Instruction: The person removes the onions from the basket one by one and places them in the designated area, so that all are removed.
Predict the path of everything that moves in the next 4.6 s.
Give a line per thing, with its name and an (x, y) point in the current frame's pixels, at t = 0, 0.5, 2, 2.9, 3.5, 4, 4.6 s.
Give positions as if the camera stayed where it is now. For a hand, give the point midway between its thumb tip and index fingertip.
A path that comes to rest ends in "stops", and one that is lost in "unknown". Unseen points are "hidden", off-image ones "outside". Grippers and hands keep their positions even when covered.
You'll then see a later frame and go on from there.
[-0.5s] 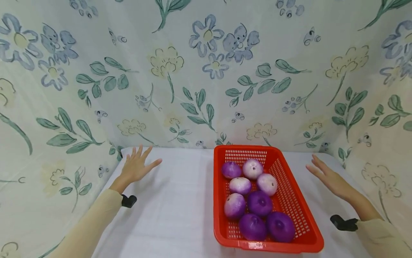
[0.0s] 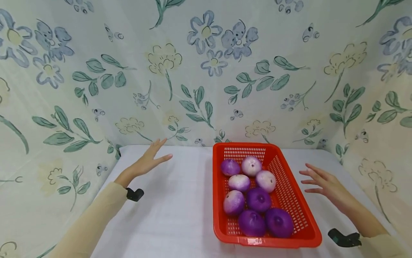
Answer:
left hand: (171, 147) (191, 146) (249, 182) (284, 200) (290, 215) (289, 219) (289, 222)
right hand: (311, 167) (305, 178) (302, 186) stops

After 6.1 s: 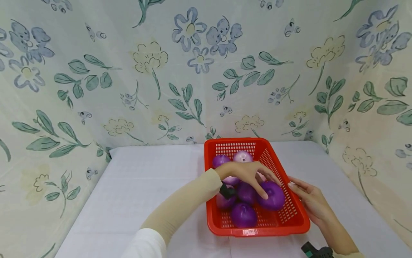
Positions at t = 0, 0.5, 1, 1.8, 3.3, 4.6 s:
dark purple onion: (270, 196) (261, 184) (240, 178) (202, 165) (171, 171) (170, 169)
left hand: (277, 192) (266, 180) (246, 173) (206, 161) (174, 167) (174, 158)

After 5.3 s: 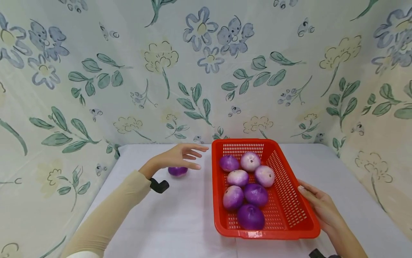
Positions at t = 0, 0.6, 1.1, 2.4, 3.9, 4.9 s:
dark purple onion: (250, 217) (250, 217) (250, 217) (252, 217) (254, 213) (257, 190)
left hand: (207, 158) (239, 173) (257, 197) (261, 216) (264, 217) (265, 189)

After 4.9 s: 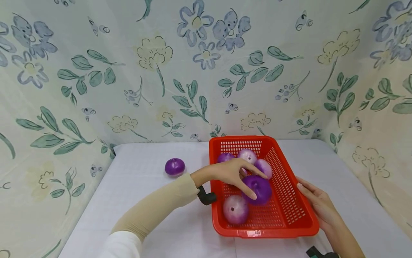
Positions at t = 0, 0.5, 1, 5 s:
dark purple onion: (256, 189) (241, 172) (222, 160) (149, 168)
left hand: (264, 188) (249, 168) (229, 155) (177, 153)

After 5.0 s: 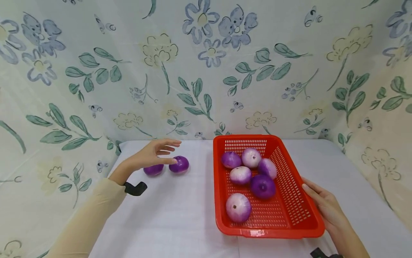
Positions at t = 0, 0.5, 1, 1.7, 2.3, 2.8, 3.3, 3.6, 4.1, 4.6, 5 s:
pale purple and white onion: (238, 208) (238, 208) (238, 208) (238, 208) (238, 208) (238, 208) (238, 207) (238, 208) (245, 202) (246, 180) (227, 162)
left hand: (181, 151) (201, 158) (225, 174) (245, 196) (249, 203) (248, 204) (247, 207) (247, 209) (252, 201) (250, 177) (231, 158)

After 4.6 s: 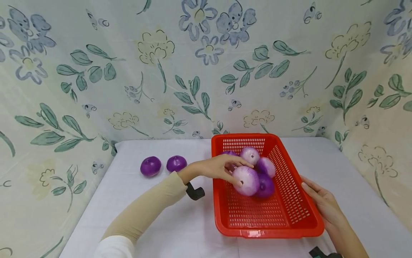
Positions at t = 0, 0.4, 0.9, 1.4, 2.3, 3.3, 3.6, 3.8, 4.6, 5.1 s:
pale purple and white onion: (245, 181) (227, 162) (205, 151) (181, 146) (141, 148) (127, 162) (127, 164) (127, 164) (126, 158) (126, 158)
left hand: (250, 177) (230, 158) (207, 147) (181, 142) (139, 144) (125, 158) (125, 159) (125, 159) (122, 157) (129, 145)

